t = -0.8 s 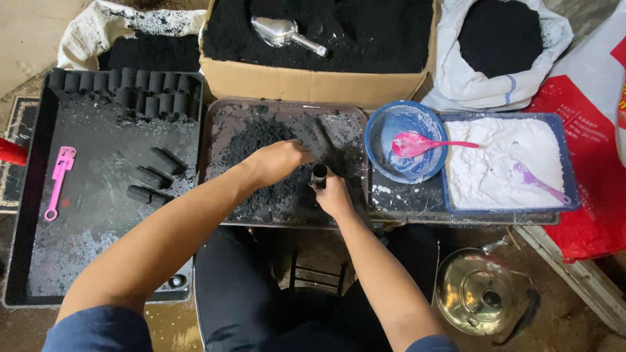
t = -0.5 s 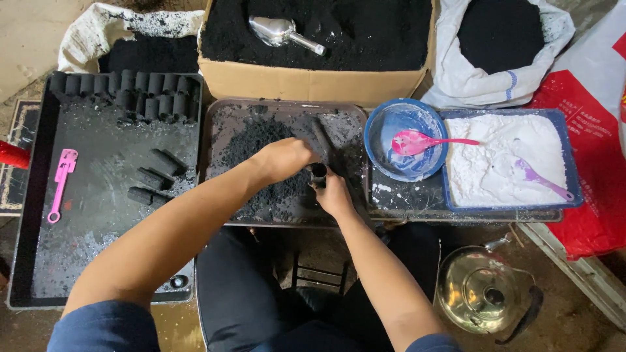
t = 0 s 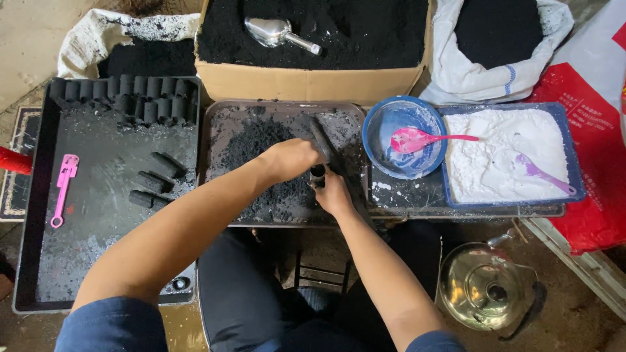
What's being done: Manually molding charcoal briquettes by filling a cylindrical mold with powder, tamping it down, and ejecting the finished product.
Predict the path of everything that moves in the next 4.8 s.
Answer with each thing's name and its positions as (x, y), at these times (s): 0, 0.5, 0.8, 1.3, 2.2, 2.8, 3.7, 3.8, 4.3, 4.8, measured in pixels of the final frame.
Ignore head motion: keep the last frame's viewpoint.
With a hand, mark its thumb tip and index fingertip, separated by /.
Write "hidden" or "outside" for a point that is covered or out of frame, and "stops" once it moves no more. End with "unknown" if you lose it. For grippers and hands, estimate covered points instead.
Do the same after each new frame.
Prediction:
left hand: (310, 160)/(311, 165) (313, 161)/(318, 164) (312, 160)/(316, 164) (309, 163)/(310, 168) (284, 182)/(299, 162) (287, 200)/(298, 184) (290, 173)/(293, 167) (294, 169)/(297, 163) (305, 162)/(314, 163) (309, 161)/(306, 170)
right hand: (314, 185)/(321, 167) (315, 184)/(319, 163) (315, 183)/(320, 167) (315, 181)/(319, 163) (313, 185)/(318, 173) (312, 185)/(318, 174) (313, 181)/(317, 176) (313, 183)/(318, 173) (313, 184)/(320, 170) (315, 180)/(321, 183)

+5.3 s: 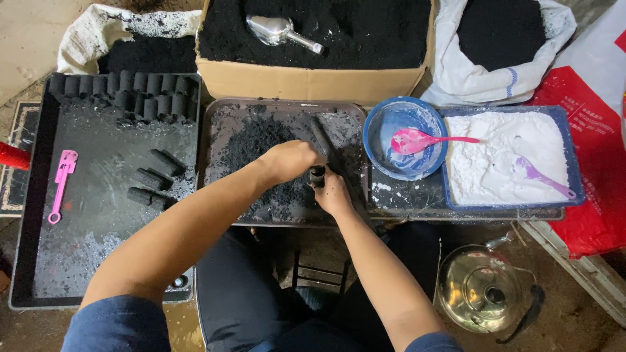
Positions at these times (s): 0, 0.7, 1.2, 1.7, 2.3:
left hand: (307, 160)/(308, 167) (307, 160)/(324, 165) (309, 163)/(332, 163) (295, 160)/(314, 150) (294, 201)/(266, 186)
right hand: (314, 181)/(321, 185) (317, 183)/(321, 182) (315, 181)/(320, 171) (311, 185)/(318, 171) (309, 183)/(314, 173)

